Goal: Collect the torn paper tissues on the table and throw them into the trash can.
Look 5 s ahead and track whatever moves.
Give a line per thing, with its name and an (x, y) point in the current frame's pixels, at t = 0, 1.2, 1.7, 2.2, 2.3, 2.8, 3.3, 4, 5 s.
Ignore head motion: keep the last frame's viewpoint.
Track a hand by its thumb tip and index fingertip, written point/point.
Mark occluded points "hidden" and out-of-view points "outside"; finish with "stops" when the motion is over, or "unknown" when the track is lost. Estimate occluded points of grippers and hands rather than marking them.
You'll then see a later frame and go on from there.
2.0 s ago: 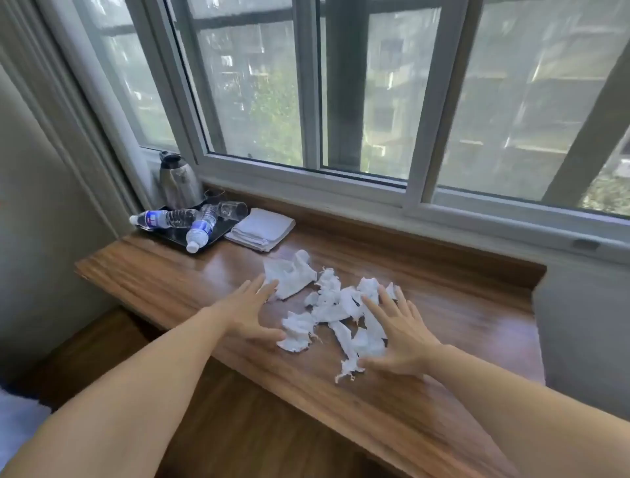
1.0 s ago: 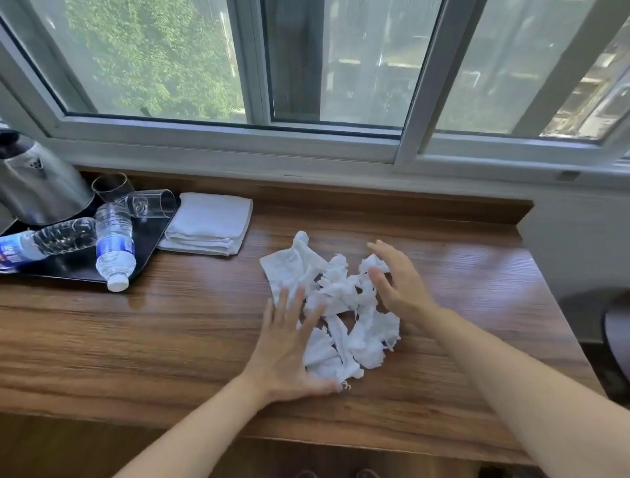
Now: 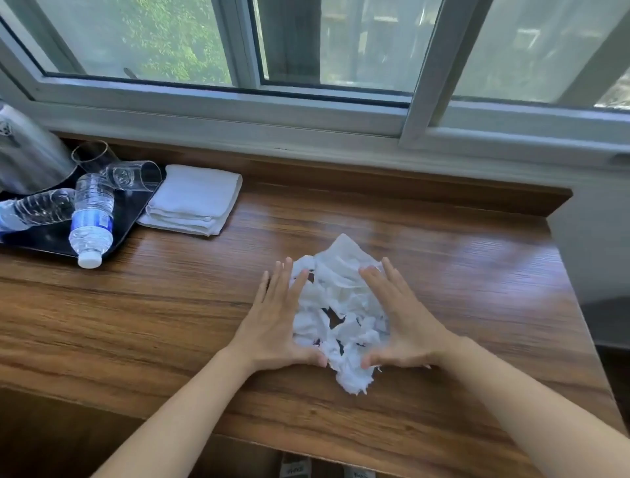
torn white paper tissues: (341, 307) (332, 304) (348, 267) (562, 301) outside outside outside outside outside
left hand: (332, 361)/(307, 266) (337, 331)/(327, 269) (344, 290)/(345, 228) (543, 334)/(564, 270) (621, 368)/outside outside outside outside outside
right hand: (357, 359)/(359, 269) (327, 322)/(330, 275) (351, 285)/(351, 235) (547, 320)/(572, 265) (602, 339)/outside outside outside outside outside

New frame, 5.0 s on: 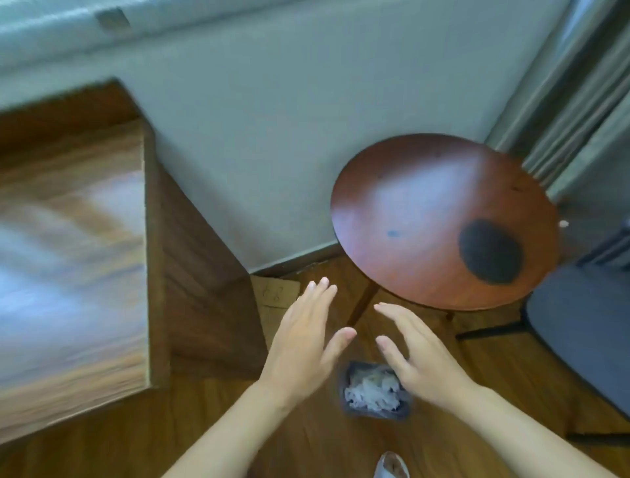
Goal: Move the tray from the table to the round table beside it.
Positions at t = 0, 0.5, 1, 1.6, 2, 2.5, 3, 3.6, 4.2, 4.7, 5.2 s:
left hand: (351, 325)/(333, 282) outside unknown
right hand: (381, 337)/(375, 305) outside/(21, 94) unknown

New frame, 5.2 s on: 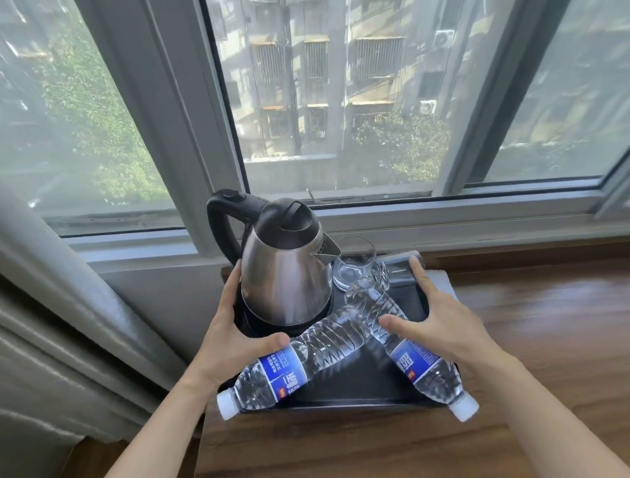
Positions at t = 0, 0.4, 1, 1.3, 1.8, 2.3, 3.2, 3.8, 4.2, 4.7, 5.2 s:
black tray with kettle, bottles and glasses: (333, 338) (458, 337) outside outside outside outside outside outside outside outside outside
left hand: (290, 346)/(248, 262) (426, 349)/(368, 258) (612, 337)/(539, 252) outside/(596, 238) outside outside outside outside outside outside outside
right hand: (379, 320)/(413, 251) (510, 320)/(535, 249) outside outside outside outside outside outside outside outside outside

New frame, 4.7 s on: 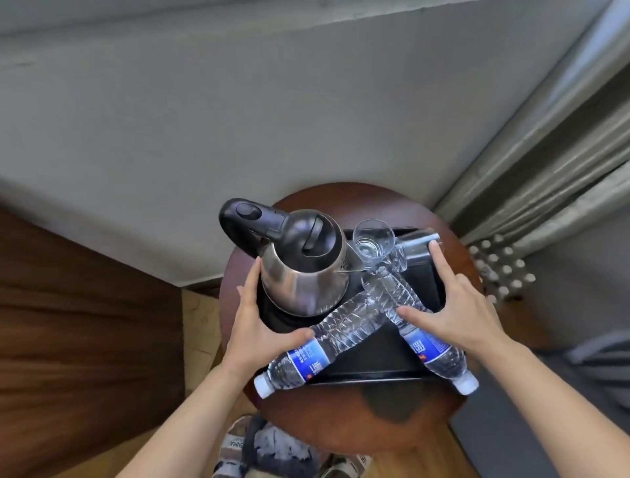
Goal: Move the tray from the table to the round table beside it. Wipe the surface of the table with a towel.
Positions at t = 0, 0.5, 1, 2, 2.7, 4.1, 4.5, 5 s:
black tray with kettle, bottles and glasses: (350, 315) (350, 311) (348, 315) (57, 423) hidden hidden hidden hidden
left hand: (316, 331)/(267, 256) (312, 323)/(258, 257) (302, 327)/(253, 255) unknown
right hand: (398, 308)/(437, 238) (394, 302)/(431, 235) (392, 301)/(432, 235) outside unknown

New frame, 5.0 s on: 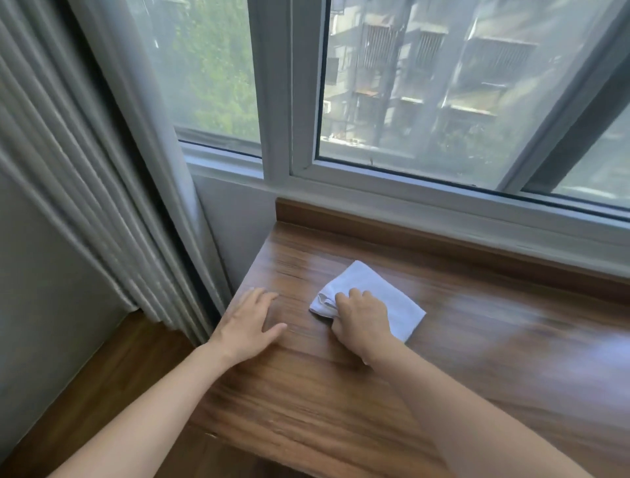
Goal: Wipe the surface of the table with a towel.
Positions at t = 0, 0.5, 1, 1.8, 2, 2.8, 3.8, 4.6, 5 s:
folded white towel: (369, 306) (368, 307) (305, 259) (308, 255) (299, 256) (284, 289) (311, 290) (385, 292) (331, 264)
left hand: (287, 322)/(275, 291) (279, 329)/(266, 292) (278, 331)/(256, 281) (279, 332)/(260, 292) (277, 333)/(253, 297) (192, 419)/(204, 337) (245, 377)/(237, 311) (278, 286)/(273, 267) (278, 286)/(270, 267)
right hand: (349, 346)/(347, 330) (337, 314)/(338, 279) (273, 249)/(283, 227) (276, 246)/(287, 227) (265, 255)/(270, 234) (257, 308)/(247, 279) (277, 303)/(282, 274) (355, 291)/(363, 266) (300, 257)/(316, 235)

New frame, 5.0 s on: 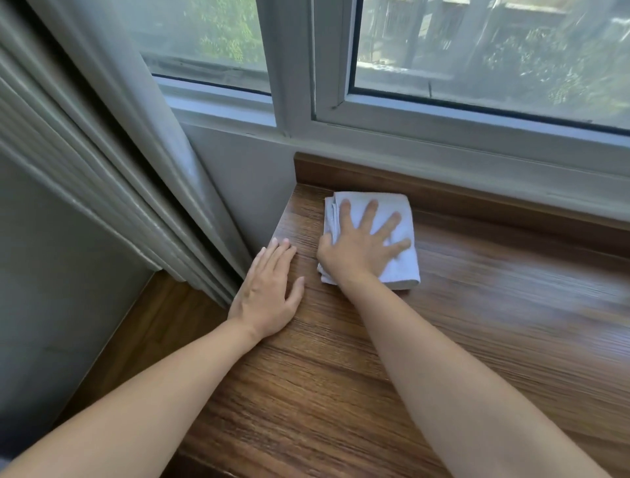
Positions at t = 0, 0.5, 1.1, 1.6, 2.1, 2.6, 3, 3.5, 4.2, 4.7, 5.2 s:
folded white towel: (369, 239) (467, 274) (364, 418) (440, 331) (430, 258) (446, 307) (425, 295) (456, 431) (462, 294) (530, 429) (471, 273)
left hand: (302, 276)/(292, 248) (314, 296)/(309, 259) (309, 288)/(309, 269) (332, 300)/(316, 259) (330, 297)/(319, 261) (332, 298)/(319, 262) (331, 298)/(319, 262) (334, 299)/(320, 262) (332, 297)/(320, 262) (339, 305)/(330, 266) (337, 305)/(335, 273)
right hand: (330, 233)/(349, 202) (425, 268)/(442, 236) (341, 476)/(313, 411) (403, 339)/(405, 292) (388, 260)/(391, 228) (425, 333)/(406, 286) (388, 314)/(383, 272) outside/(414, 407) (422, 305)/(418, 265) (517, 473)/(479, 406) (434, 265)/(444, 236)

